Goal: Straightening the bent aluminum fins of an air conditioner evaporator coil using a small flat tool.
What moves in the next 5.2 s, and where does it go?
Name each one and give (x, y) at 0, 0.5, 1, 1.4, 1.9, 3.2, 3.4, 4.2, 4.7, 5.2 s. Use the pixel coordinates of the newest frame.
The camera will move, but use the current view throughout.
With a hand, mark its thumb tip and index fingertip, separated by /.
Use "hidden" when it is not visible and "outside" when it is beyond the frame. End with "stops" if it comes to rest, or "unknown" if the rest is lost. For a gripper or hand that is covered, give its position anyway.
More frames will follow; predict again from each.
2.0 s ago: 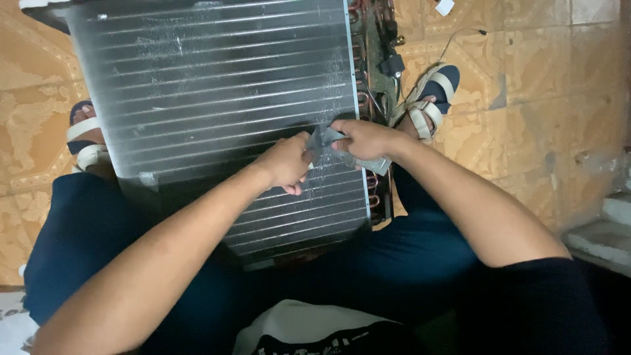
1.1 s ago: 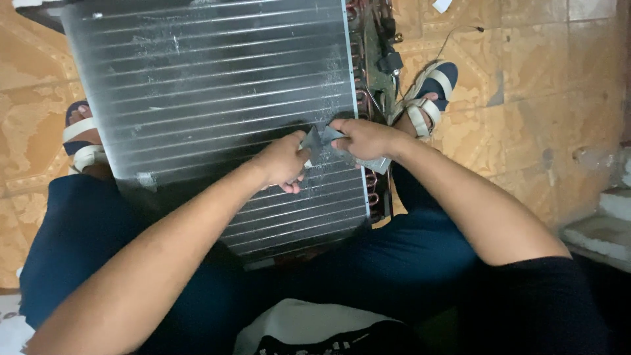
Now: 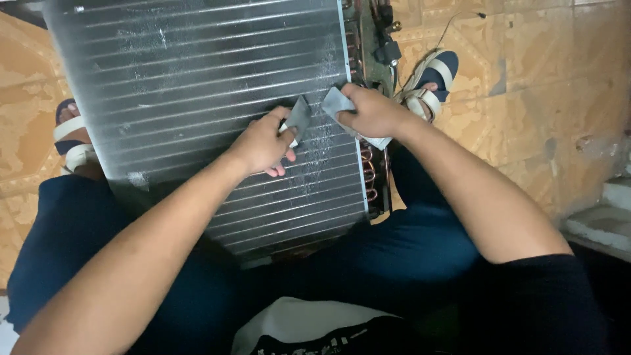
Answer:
flat gray metal strip tool: (340, 106) (337, 107) (335, 107) (335, 109) (328, 104) stops
right hand: (337, 117)/(343, 106) (337, 117)/(336, 111) (337, 118)/(334, 111) (337, 117)/(334, 107) (328, 112)/(322, 108) (327, 114)/(325, 102) (327, 116)/(324, 104) (327, 116)/(325, 104) (325, 117)/(322, 102) (324, 114)/(320, 107)

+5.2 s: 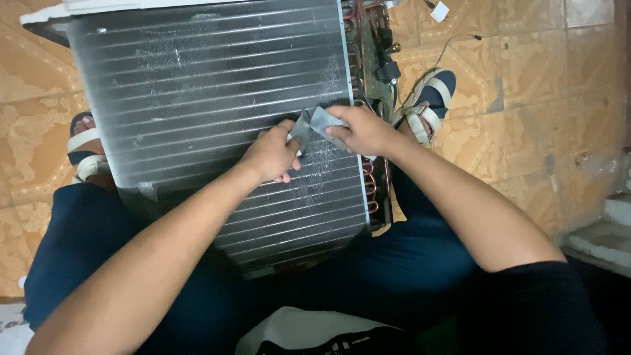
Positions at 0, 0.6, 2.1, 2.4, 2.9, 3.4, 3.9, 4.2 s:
right hand: (328, 131)/(324, 124) (335, 131)/(334, 123) (341, 119)/(346, 120) (340, 121)/(344, 122) (339, 121)/(345, 121) (340, 124)/(342, 124) stops

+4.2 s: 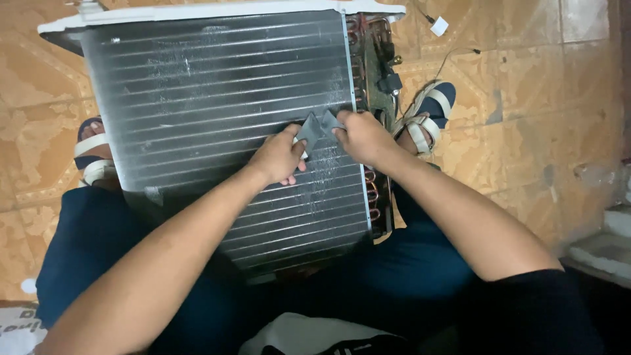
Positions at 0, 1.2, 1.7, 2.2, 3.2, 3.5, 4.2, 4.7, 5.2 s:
flat metal scraper with white handle: (309, 133) (289, 122) (291, 119) (287, 130) (296, 140) (302, 148) (304, 160) stops
flat gray metal strip tool: (332, 123) (348, 126) (348, 125) (349, 119) (347, 128) (346, 135) (338, 150) stops
left hand: (301, 143)/(297, 132) (282, 131)/(284, 123) (281, 131)/(286, 121) (281, 143)/(281, 134) (289, 151)/(291, 137) (294, 157)/(297, 145) (296, 165)/(296, 155) (301, 167)/(301, 160) (302, 167)/(300, 154)
right hand: (339, 133)/(343, 134) (352, 138)/(352, 126) (351, 138)/(348, 120) (358, 135)/(351, 119) (350, 130)/(357, 132) (348, 135)/(358, 134) (340, 154)/(355, 152) (340, 154)/(357, 155) (341, 155)/(361, 159)

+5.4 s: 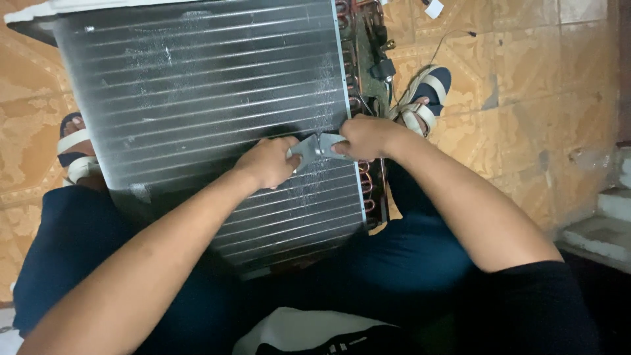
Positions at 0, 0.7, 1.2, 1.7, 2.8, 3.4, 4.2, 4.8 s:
flat metal scraper with white handle: (305, 152) (308, 151) (308, 149) (300, 161) (279, 189) (291, 189) (289, 176) (293, 205)
flat gray metal strip tool: (334, 145) (332, 146) (330, 142) (349, 123) (348, 144) (355, 129) (347, 149) (334, 156)
left hand: (299, 159)/(296, 147) (298, 162)/(295, 146) (301, 158)/(302, 150) (289, 168)/(292, 158) (267, 189)/(268, 190) (293, 191)/(284, 186) (269, 190)/(283, 195) (268, 207)/(272, 218)
right hand: (337, 146)/(358, 153) (339, 151)/(335, 141) (337, 148)/(334, 138) (354, 132)/(356, 120) (357, 148)/(358, 148) (371, 134)/(361, 129) (359, 157)/(357, 153) (350, 167)/(339, 154)

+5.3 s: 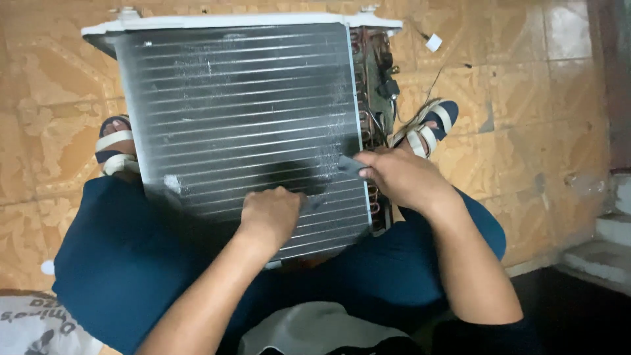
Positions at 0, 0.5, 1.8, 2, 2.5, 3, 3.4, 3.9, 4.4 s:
flat metal scraper with white handle: (309, 205) (303, 168) (319, 169) stops
flat gray metal strip tool: (352, 167) (359, 144) (342, 158) (341, 159) (336, 157) stops
left hand: (280, 199)/(287, 209) (278, 189)/(289, 177) (297, 186)/(301, 180) (299, 186)/(303, 177) (302, 190)/(305, 180) (310, 189)/(309, 182) stops
right hand: (370, 168)/(354, 157) (357, 164)/(370, 138) (352, 165)/(345, 148) (348, 166)/(346, 151) (345, 165)/(346, 156) (347, 167)/(344, 148) (344, 165)/(340, 149) (341, 167)/(340, 151) (341, 172)/(340, 148)

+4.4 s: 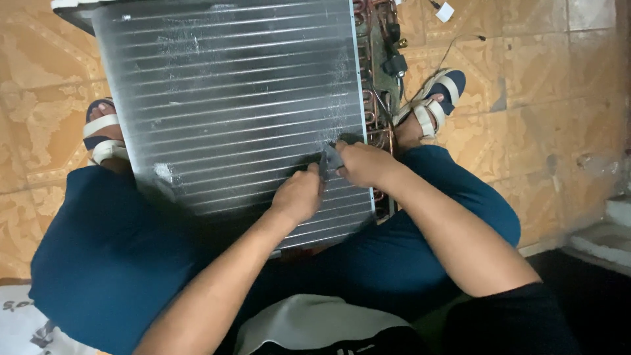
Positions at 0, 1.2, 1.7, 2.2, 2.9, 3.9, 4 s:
right hand: (342, 169)/(341, 144) (355, 180)/(344, 145) (357, 179)/(344, 148) (344, 173)/(343, 149) (341, 171)/(342, 148) (347, 171)/(343, 160) (348, 171)/(344, 166)

